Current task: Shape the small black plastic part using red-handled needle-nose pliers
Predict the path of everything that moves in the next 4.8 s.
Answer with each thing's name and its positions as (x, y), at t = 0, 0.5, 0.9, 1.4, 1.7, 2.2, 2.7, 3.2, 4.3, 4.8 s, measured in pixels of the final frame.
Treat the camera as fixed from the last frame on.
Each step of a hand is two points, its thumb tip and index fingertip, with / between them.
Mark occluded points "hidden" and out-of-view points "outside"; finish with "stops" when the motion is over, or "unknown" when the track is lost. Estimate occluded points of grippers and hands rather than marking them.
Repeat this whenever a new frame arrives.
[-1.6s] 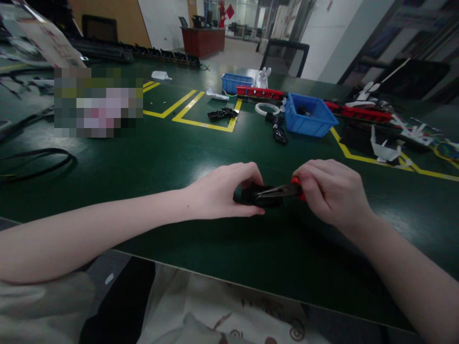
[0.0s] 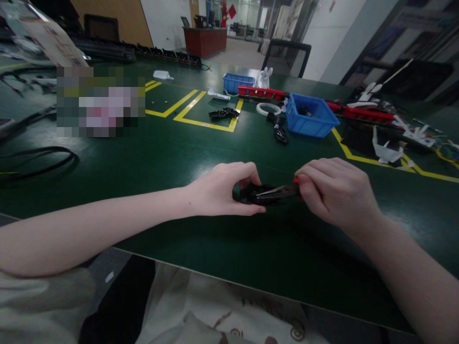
red-handled needle-nose pliers: (293, 190) (286, 190) (287, 189) (287, 189) (280, 191) (274, 190) (273, 193) (271, 192) (272, 191) (273, 187)
left hand: (262, 211)/(254, 190) (261, 208)/(252, 188) (258, 209)/(254, 189) (259, 209)/(259, 187) (259, 208)/(263, 188) (262, 213)/(244, 195) stops
right hand: (297, 179)/(297, 187) (291, 179)/(291, 186) (293, 178)/(292, 185) (292, 177)/(291, 188) (280, 182)/(286, 190) (273, 185)/(283, 191) (274, 185)/(284, 192) (270, 186)/(281, 194) (271, 186)/(283, 193) (273, 183)/(283, 187)

